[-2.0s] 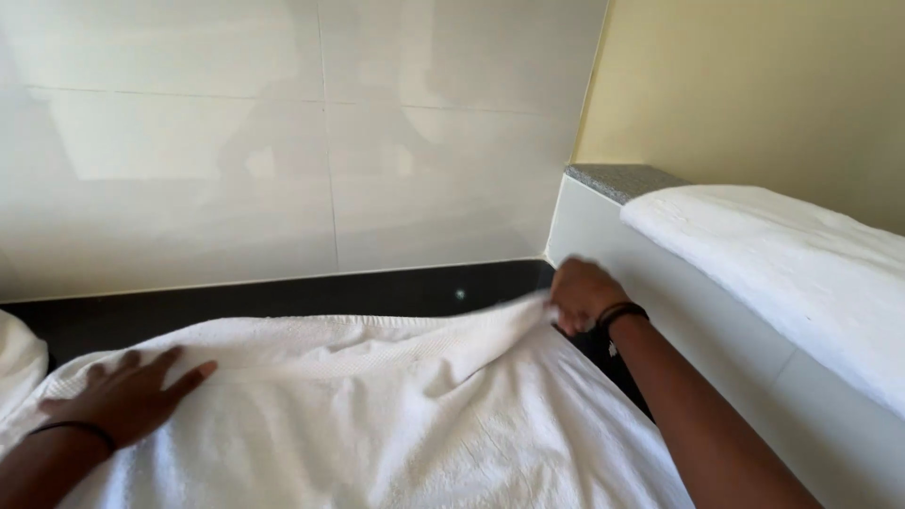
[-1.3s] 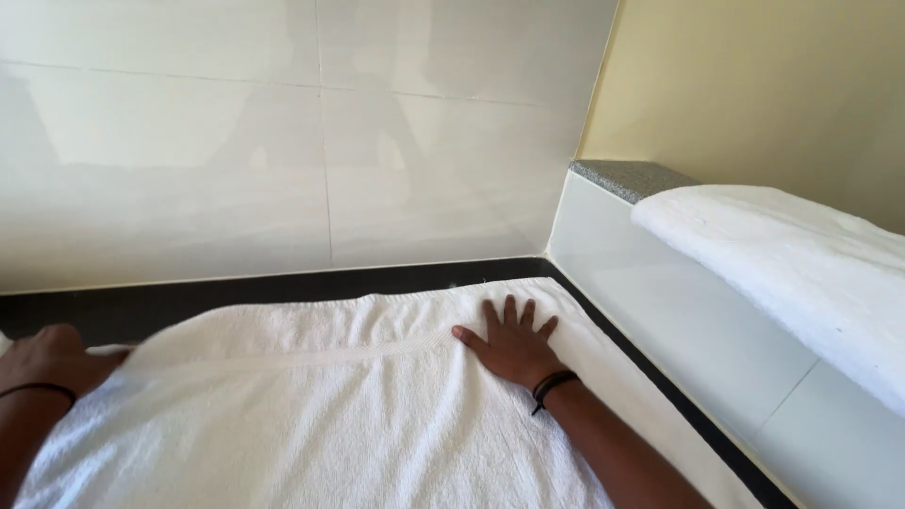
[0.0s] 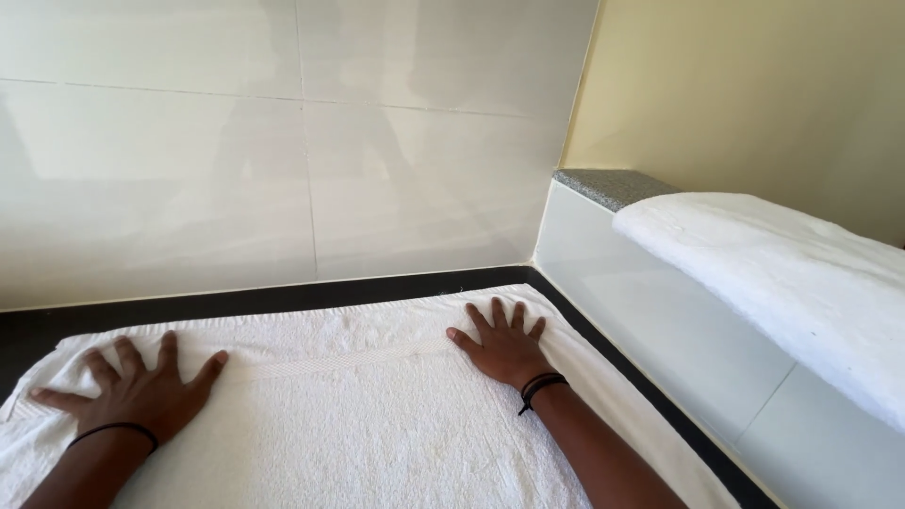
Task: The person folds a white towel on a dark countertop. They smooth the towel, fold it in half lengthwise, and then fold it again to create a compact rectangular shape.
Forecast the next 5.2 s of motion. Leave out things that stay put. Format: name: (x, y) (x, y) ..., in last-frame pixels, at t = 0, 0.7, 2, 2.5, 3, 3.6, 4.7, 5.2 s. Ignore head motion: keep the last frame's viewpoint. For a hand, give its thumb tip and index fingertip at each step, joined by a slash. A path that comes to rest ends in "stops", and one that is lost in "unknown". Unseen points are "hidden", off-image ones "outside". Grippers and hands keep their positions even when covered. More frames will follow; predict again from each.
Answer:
white terry towel: (353, 413) (334, 369) (329, 368) (334, 367) (331, 376) (332, 369) stops
left hand: (221, 359)/(162, 333) (219, 309)/(167, 267) (302, 340)/(296, 304) (306, 334)/(295, 299) (185, 327)/(119, 313) (323, 335)/(303, 301) (219, 327)/(134, 307) (279, 316)/(231, 291)
right hand: (451, 333)/(472, 304) (426, 301)/(448, 276) (278, 326)/(301, 294) (422, 301)/(438, 275) (446, 294)/(464, 274) (345, 326)/(359, 292) (449, 291)/(485, 270) (391, 303)/(417, 275)

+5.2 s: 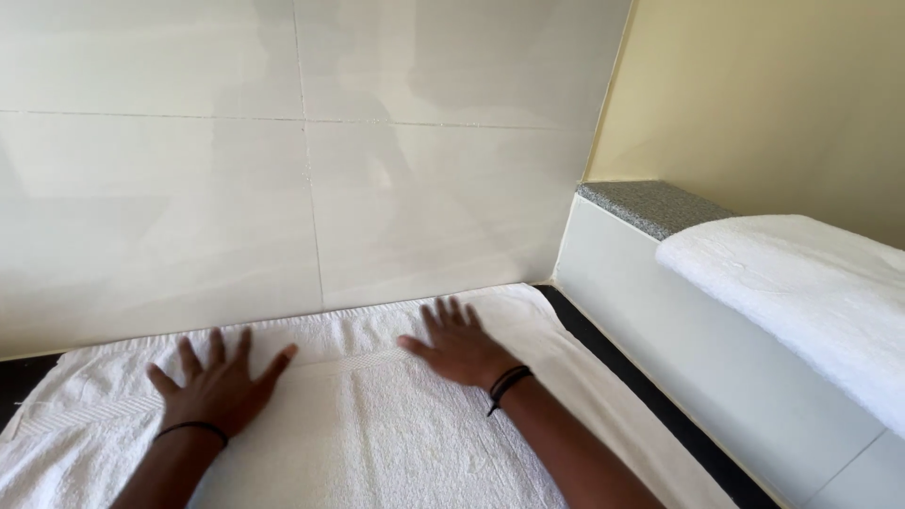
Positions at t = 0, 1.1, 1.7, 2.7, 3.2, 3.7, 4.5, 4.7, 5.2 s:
white terry towel: (351, 413) (344, 415) (341, 434) (344, 438) (352, 441) (350, 467) (347, 473) (351, 471) (349, 485)
left hand: (284, 355)/(230, 326) (208, 361)/(127, 347) (330, 362)/(295, 327) (351, 372)/(330, 335) (353, 373)/(331, 336) (356, 380)/(338, 339) (145, 421)/(92, 393) (149, 423)/(95, 395) (147, 458)/(155, 436)
right hand: (408, 338)/(432, 302) (468, 320)/(495, 296) (385, 350)/(405, 310) (497, 340)/(515, 307) (475, 375)/(502, 336) (375, 408)/(393, 355) (416, 394)/(427, 348) (504, 371)/(516, 333) (532, 386)/(521, 357)

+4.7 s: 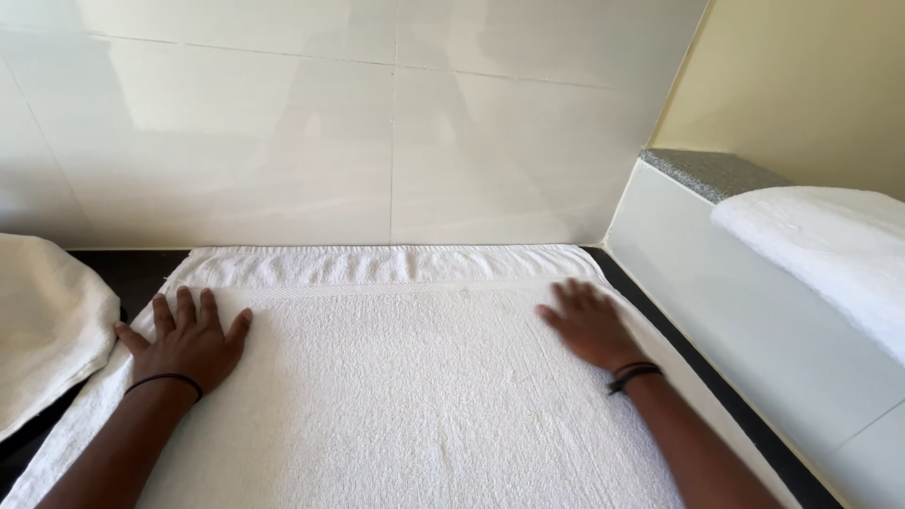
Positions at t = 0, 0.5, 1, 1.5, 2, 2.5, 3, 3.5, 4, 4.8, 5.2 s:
white terry towel: (400, 379) (402, 383) (402, 352) (394, 311) (379, 322) (384, 326) (390, 318) (387, 317) (386, 325) (379, 335) (379, 335)
left hand: (245, 315)/(204, 289) (248, 335)/(253, 321) (223, 302)/(228, 292) (251, 243)/(235, 241) (227, 263)/(188, 268) (191, 238)/(171, 230) (216, 221)/(200, 216) (399, 271)/(389, 244) (397, 269)/(389, 245) (316, 263)/(278, 237) (289, 262)/(249, 237)
right hand: (542, 314)/(556, 284) (567, 326)/(559, 301) (574, 276)/(570, 274) (536, 226)/(539, 226) (537, 249)/(562, 258) (575, 237)/(581, 233) (555, 231)/(570, 215) (411, 267)/(428, 241) (569, 263)/(586, 251) (439, 283)/(457, 255) (439, 279)/(459, 252)

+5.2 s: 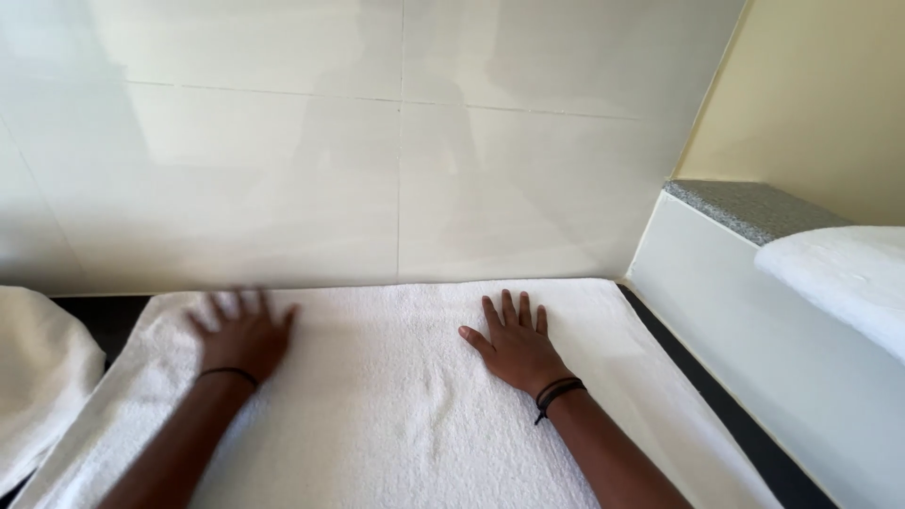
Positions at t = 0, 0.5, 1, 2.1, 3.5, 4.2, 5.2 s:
left hand: (297, 310)/(255, 282) (410, 352)/(397, 313) (414, 352)/(398, 312) unknown
right hand: (463, 333)/(484, 299) (454, 334)/(476, 300) (417, 345)/(443, 301) (503, 317)/(516, 299) (500, 320)/(512, 298) (505, 322)/(530, 297) unknown

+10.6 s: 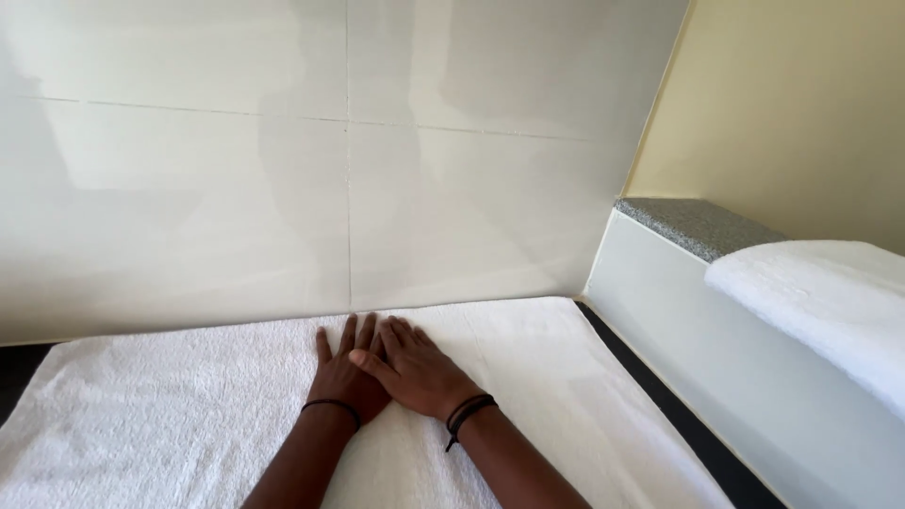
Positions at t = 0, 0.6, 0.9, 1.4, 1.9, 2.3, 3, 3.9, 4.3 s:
left hand: (401, 364)/(387, 321) (404, 353)/(383, 320) (405, 353)/(384, 319) (277, 332)/(207, 318) (216, 325)/(101, 299) (236, 337)/(151, 314) (332, 345)/(285, 316) (378, 365)/(359, 326) (369, 357)/(343, 322)
right hand: (357, 360)/(388, 321) (485, 333)/(500, 304) (485, 332)/(500, 304) (483, 332)/(501, 304) (488, 323)/(523, 297) (470, 322)/(507, 293) (445, 343)/(469, 308) (382, 372)/(395, 328) (381, 373)/(393, 330)

